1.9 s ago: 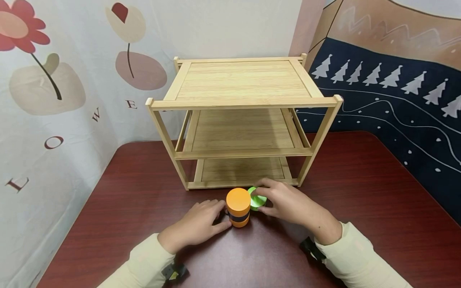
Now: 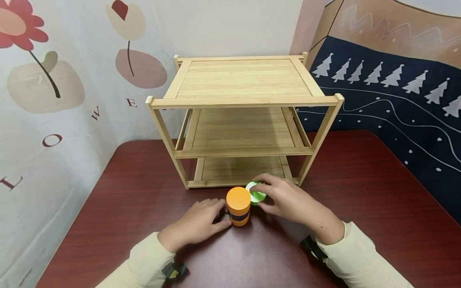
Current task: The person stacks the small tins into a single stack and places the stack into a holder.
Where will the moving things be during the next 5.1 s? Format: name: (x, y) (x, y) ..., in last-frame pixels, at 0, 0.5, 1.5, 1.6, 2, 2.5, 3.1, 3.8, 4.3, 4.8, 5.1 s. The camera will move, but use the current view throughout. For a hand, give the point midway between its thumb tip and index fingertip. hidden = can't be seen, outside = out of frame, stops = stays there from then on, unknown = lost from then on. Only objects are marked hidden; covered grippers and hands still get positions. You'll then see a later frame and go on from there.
green round tin: (256, 193) (256, 192) (256, 191) (256, 191) (256, 190) (256, 189) (257, 187) (258, 187) (258, 185) stops
right hand: (248, 199) (248, 199) (249, 197) (249, 197) (249, 196) (249, 195) (250, 193) (251, 192) (252, 191) stops

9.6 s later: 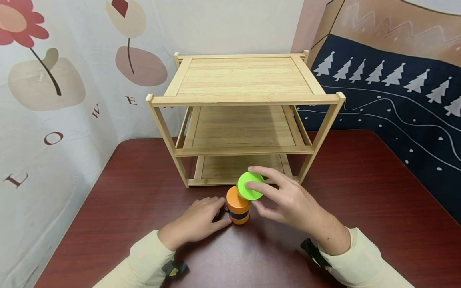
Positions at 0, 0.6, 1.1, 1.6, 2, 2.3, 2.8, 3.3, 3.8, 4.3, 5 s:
green round tin: (250, 186) (248, 188) (245, 189) (243, 190) (242, 192) stops
right hand: (245, 193) (242, 194) (239, 196) (237, 198) (236, 200) stops

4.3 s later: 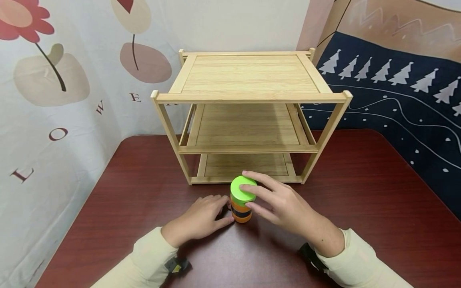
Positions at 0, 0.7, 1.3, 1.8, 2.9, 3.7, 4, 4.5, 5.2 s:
right hand: (237, 197) (237, 197) (237, 196) (242, 193) (248, 184) (253, 177) (253, 178) (249, 185) (247, 202)

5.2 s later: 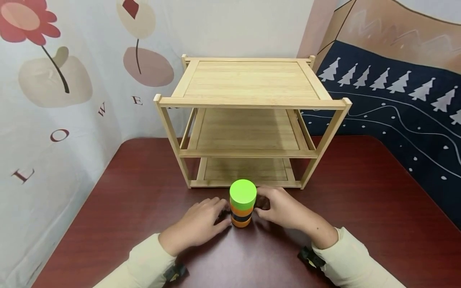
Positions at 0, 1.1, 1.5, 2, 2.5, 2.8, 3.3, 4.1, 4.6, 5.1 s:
right hand: (247, 206) (243, 213) (242, 216) (241, 217) (240, 218) (240, 220) (240, 222) (239, 221) stops

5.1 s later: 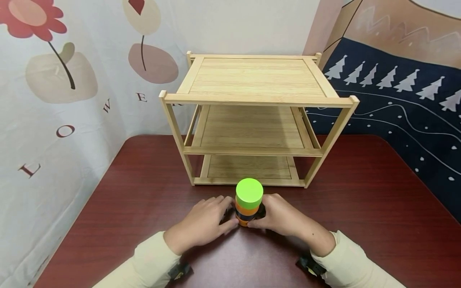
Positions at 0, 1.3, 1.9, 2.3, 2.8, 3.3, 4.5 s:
green round tin: (249, 193) (248, 194) (247, 197) (246, 196) (244, 194) (242, 192) (244, 182)
orange round tin: (248, 212) (248, 214) (247, 217) (246, 215) (245, 213) (243, 212) (246, 203)
left hand: (230, 212) (232, 199) (234, 201) (232, 199) (231, 200) (231, 201) (232, 193)

